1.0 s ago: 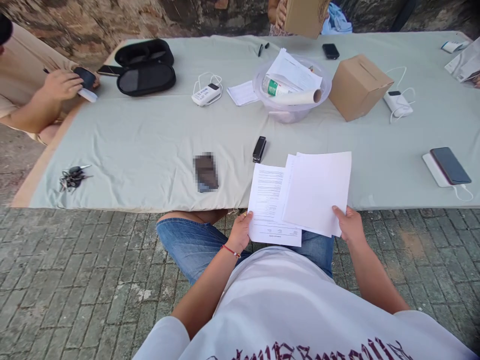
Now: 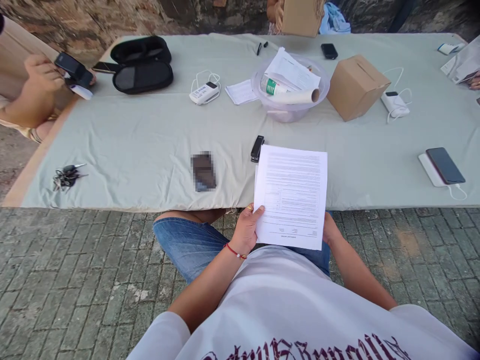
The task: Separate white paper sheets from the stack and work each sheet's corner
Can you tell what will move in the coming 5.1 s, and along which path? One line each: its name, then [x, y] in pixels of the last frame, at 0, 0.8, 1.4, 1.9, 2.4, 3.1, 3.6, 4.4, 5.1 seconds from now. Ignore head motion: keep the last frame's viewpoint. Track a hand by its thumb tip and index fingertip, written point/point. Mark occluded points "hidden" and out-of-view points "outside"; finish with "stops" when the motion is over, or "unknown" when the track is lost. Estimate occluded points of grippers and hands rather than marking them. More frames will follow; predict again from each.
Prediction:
stack of white paper sheets: [308, 199] [309, 203] [357, 177] [284, 199] [318, 186] [286, 196] [276, 197] [273, 200] [277, 205]
printed white paper sheets: [291, 197] [276, 200] [272, 198] [250, 197] [268, 199] [252, 198] hidden hidden hidden
left hand: [266, 208]/[264, 203] [259, 216]/[256, 211] [254, 216]/[246, 210] [254, 213]/[257, 212] [254, 210]/[256, 210] [255, 213]/[256, 213] [253, 213]/[256, 212] [253, 210]/[259, 209] [264, 217]/[266, 212]

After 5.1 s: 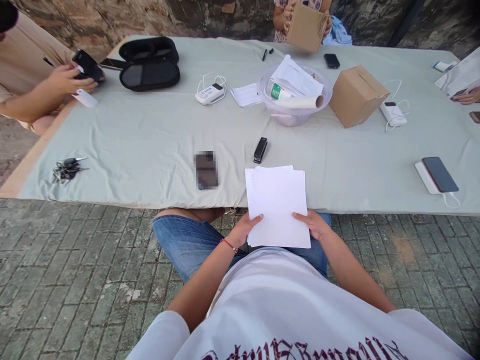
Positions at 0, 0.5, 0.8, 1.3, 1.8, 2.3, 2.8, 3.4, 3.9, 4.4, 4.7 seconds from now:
stack of white paper sheets: [277, 206] [283, 182] [291, 189] [296, 181] [294, 178] [284, 217] [291, 218] [285, 219] [283, 216] [280, 215] [281, 212]
left hand: [265, 217]/[266, 213] [262, 167]/[264, 154] [268, 175]/[271, 157] [269, 176]/[272, 168] [267, 170]/[272, 168] [271, 214]/[275, 215] [277, 216]/[280, 213] [270, 204]/[273, 207] [262, 176]/[257, 185] [258, 176]/[254, 186] [257, 175]/[253, 185]
right hand: [294, 214]/[290, 213] [307, 174]/[302, 168] [306, 174]/[299, 164] [308, 175]/[299, 168] [307, 171]/[302, 166] [304, 220]/[300, 222] [293, 172]/[288, 168] [283, 177]/[279, 181] [285, 174]/[280, 176] [295, 175]/[290, 176] [300, 173]/[297, 175]

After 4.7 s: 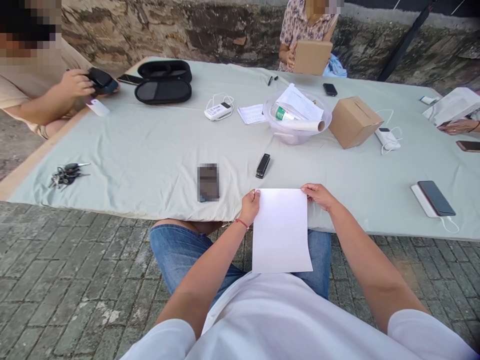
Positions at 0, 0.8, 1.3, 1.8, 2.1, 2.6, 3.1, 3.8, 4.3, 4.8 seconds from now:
stack of white paper sheets: [281, 229] [284, 228] [284, 228] [283, 227] [283, 228] [283, 228] [276, 216] [268, 213] stops
left hand: [259, 190]/[255, 200] [259, 191]/[256, 201] [261, 189]/[256, 199] [259, 190]/[254, 199] [260, 190]/[255, 200] [261, 190]/[256, 199] [263, 182]/[256, 189] [263, 179]/[258, 180] [264, 181]/[255, 188] [265, 184]/[258, 190]
right hand: [301, 190]/[298, 192] [301, 188]/[301, 191] [303, 188]/[302, 191] [302, 188]/[298, 184] [302, 188]/[297, 187] [303, 188]/[301, 193] [299, 187]/[299, 192] [264, 178]/[269, 181] [260, 179]/[257, 179] [260, 176]/[261, 179]

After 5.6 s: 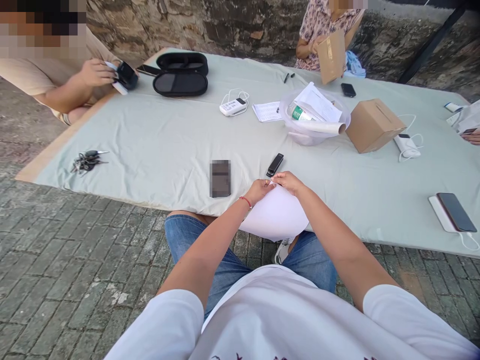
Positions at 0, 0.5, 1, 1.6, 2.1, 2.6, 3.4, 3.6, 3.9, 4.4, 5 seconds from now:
right hand: [270, 180]/[272, 182] [269, 178]/[273, 182] [274, 184]/[273, 182] [272, 182]/[272, 182] [270, 180]/[272, 181] [270, 181]/[271, 181] [275, 180]/[270, 179] [278, 182]/[265, 175] [279, 184]/[267, 175] [270, 179]/[271, 182] [282, 181]/[279, 183]

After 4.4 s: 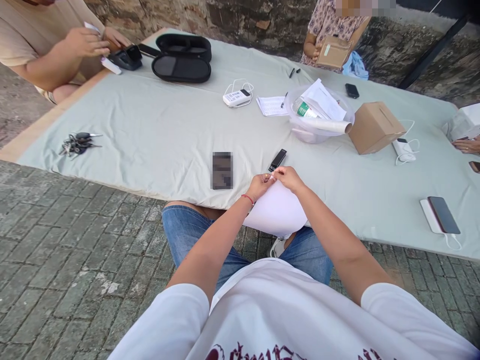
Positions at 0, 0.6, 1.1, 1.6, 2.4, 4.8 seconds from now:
left hand: [277, 178]/[273, 184] [275, 176]/[271, 180] [271, 174]/[266, 178] [274, 174]/[269, 173] [271, 169]/[271, 172] [270, 177]/[266, 175]
right hand: [273, 174]/[273, 177] [285, 177]/[282, 179] [306, 186]/[304, 190] [307, 182]/[308, 186] [309, 179]/[308, 182] [311, 167]/[306, 169]

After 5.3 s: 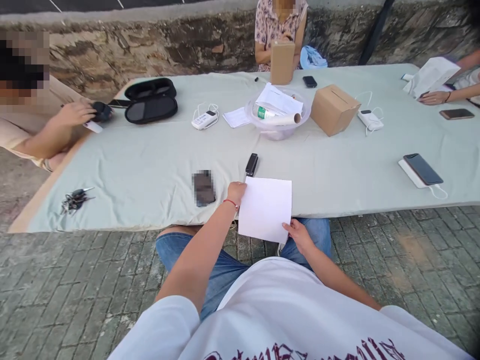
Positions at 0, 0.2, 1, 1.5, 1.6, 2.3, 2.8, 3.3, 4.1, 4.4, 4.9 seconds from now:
stack of white paper sheets: [265, 209] [271, 217] [284, 218] [284, 215] [282, 215] [285, 217] [286, 216] [276, 218] stops
right hand: [282, 224]/[283, 223] [294, 224]/[295, 227] [305, 224]/[304, 226] [304, 217]/[302, 220] [303, 218]/[302, 220] [310, 220]/[310, 223] [309, 220]/[307, 220] [305, 217]/[307, 227] [303, 222]/[299, 224] [298, 228]/[295, 231] [298, 230]/[294, 231]

